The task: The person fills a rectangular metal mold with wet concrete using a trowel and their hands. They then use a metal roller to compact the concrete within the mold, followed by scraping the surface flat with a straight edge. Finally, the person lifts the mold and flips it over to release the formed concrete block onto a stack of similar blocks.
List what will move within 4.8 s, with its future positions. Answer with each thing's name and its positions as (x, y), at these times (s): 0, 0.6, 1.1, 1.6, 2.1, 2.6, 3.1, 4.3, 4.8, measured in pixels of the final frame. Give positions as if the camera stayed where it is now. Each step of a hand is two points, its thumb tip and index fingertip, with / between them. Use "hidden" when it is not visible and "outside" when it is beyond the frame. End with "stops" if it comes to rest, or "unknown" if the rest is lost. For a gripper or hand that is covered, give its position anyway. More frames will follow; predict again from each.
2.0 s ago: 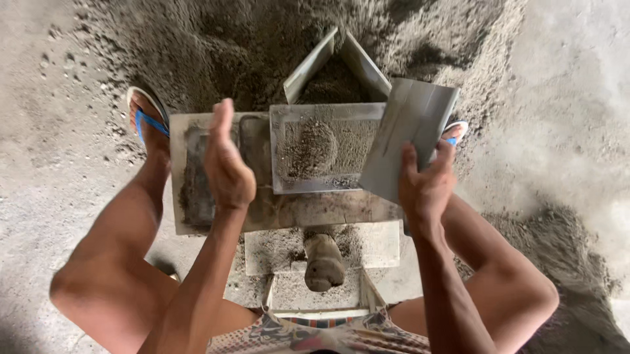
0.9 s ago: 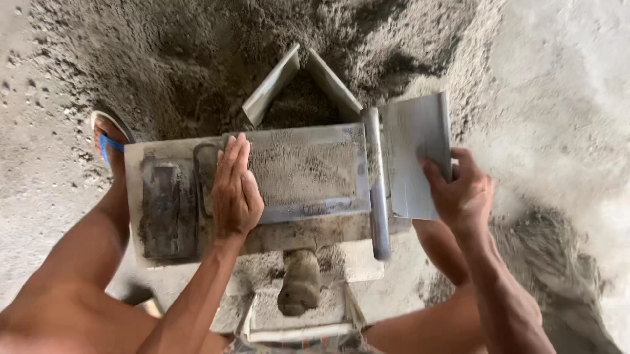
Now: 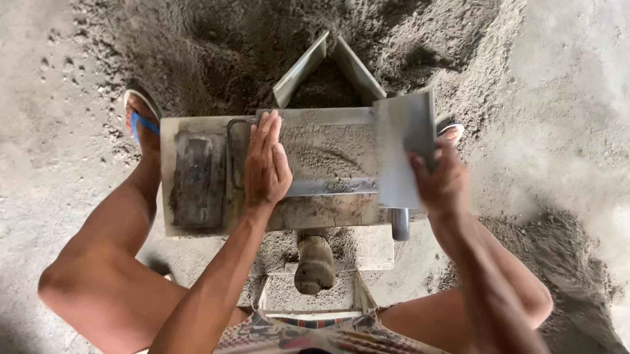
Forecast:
flat metal scraper: (406, 149) (307, 162) (627, 232) (575, 315) hidden hidden hidden (537, 333) (537, 333)
dark metal press lid with handle: (200, 180) (200, 180) (200, 180) (200, 180) (200, 180) (200, 180) (294, 155) (332, 146) (333, 156)
steel pipe roller: (398, 202) (398, 202) (398, 202) (398, 202) (398, 202) (398, 202) (410, 170) (448, 175) (364, 200)
left hand: (275, 149)/(280, 121) (227, 144)/(235, 107) (530, 196)/(520, 192) (569, 267)/(576, 264) (374, 171)/(377, 157) (224, 167)/(191, 176) (318, 175)/(296, 147) (373, 175)/(360, 134) (320, 191)/(310, 130)
right hand: (405, 155)/(425, 149) (312, 169)/(344, 137) (587, 244)/(613, 224) (556, 315)/(575, 306) (410, 174)/(402, 165) (313, 170)/(315, 152) (426, 177)/(413, 183) (440, 161)/(451, 143) (347, 158)/(345, 183)

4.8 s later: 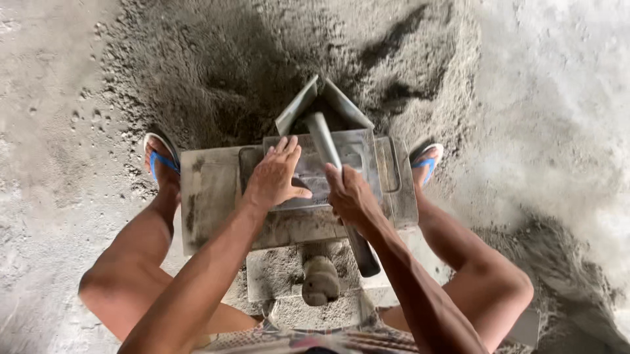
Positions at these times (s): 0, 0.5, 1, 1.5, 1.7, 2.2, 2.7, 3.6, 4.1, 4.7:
rectangular metal mold with handles: (321, 169) (321, 169) (321, 169) (321, 169) (321, 169) (321, 169) (321, 169) (318, 170) (315, 165) (330, 201)
dark metal press lid with handle: (321, 169) (318, 167) (318, 165) (317, 167) (317, 167) (317, 165) (319, 164) (319, 165) (319, 165) (331, 198)
steel pipe roller: (343, 192) (343, 179) (342, 193) (363, 146) (332, 198) (340, 199) (343, 196) (417, 181) (397, 181) (397, 177)
left hand: (310, 197)/(298, 146) (311, 198)/(298, 148) (312, 193)/(299, 148) (308, 201)/(297, 152) (306, 199)/(295, 151) (307, 195)/(296, 150) (313, 196)/(297, 149) (243, 144)/(245, 162) (242, 142)/(244, 161) (253, 211)/(258, 221)
right hand: (328, 162)/(328, 184) (334, 163)/(332, 182) (333, 169)/(330, 192) (353, 153)/(345, 172) (324, 173)/(319, 200) (328, 175)/(326, 200) (334, 181)/(333, 202) (419, 184)/(414, 179) (399, 196)/(415, 199) (365, 135)/(363, 135)

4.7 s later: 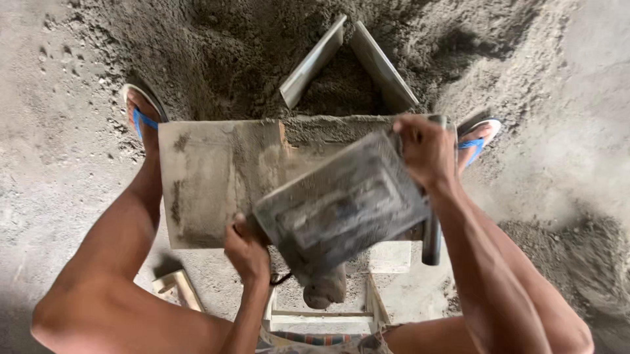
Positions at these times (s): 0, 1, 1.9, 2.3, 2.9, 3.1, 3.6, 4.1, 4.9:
rectangular metal mold with handles: (340, 205) (334, 310) (337, 305) (333, 294) (332, 278) (332, 296) (329, 261) (318, 256) (318, 256)
dark metal press lid with handle: (340, 209) (334, 321) (337, 314) (333, 301) (333, 285) (333, 307) (325, 311) stops
left hand: (241, 217)/(248, 225) (243, 279)/(249, 297) (237, 273)/(251, 292) (241, 266)/(249, 285) (241, 268)/(248, 287) (243, 271)/(250, 289) (257, 246)/(264, 257) (240, 273)/(248, 278) (182, 196)/(193, 196)
right hand: (397, 130)/(394, 128) (440, 283)/(414, 289) (421, 272)/(403, 276) (440, 281)/(426, 288) (428, 276)/(428, 281) (434, 282)/(418, 296) (409, 256)/(405, 259) (408, 282)/(399, 274) (234, 197)/(220, 166)

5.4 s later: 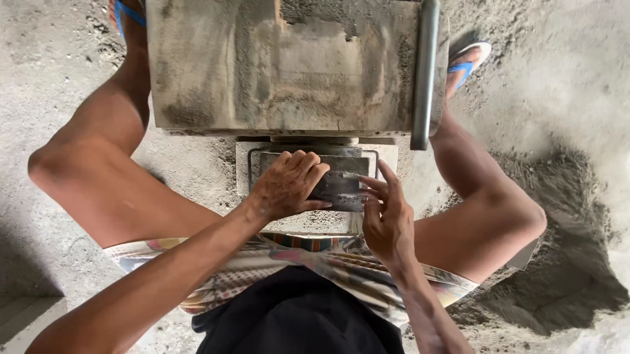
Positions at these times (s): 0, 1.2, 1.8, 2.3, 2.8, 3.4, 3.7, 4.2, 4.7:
dark metal press lid with handle: (317, 183) (183, 53) stops
fresh concrete block: (325, 177) (325, 177) (319, 176) outside hidden hidden hidden outside outside
left hand: (333, 211)/(322, 173) (221, 94)/(224, 103) (248, 129)/(255, 146) unknown
right hand: (375, 204)/(381, 163) (365, 103)/(351, 116) (376, 159)/(353, 164) unknown

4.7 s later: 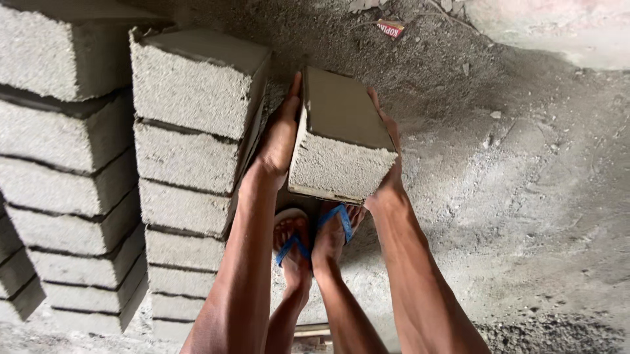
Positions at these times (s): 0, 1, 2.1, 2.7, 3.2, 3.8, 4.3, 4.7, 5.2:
fresh concrete block: (342, 136) (337, 119) hidden hidden hidden hidden hidden hidden hidden
black studded base plate: (325, 195) (327, 167) hidden hidden outside outside outside outside outside
left hand: (302, 104)/(306, 70) (274, 122)/(279, 109) unknown
right hand: (372, 124)/(365, 97) (353, 145)/(345, 131) unknown

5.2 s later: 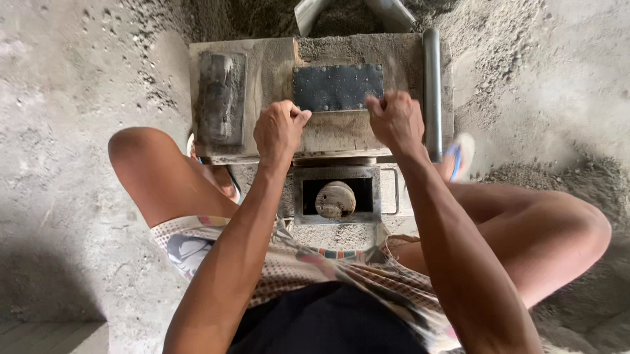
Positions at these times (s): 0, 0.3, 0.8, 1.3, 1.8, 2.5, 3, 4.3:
rectangular metal mold with handles: (337, 195) (337, 195) (337, 204) (344, 167) (340, 94) (341, 102) stops
metal scooping plate: (309, 14) (309, 14) (309, 14) (309, 14) (309, 14) outside outside outside
metal scooping plate: (394, 13) (394, 13) (394, 13) (394, 13) (394, 13) outside outside outside
left hand: (307, 120)/(301, 128) (291, 186)/(291, 190) (280, 189)/(281, 198) (243, 123)/(256, 143) (245, 58)/(256, 78) outside outside outside
right hand: (367, 110)/(375, 122) (369, 192)/(373, 195) (388, 191)/(390, 194) (444, 134)/(428, 146) (427, 54)/(417, 68) outside outside outside

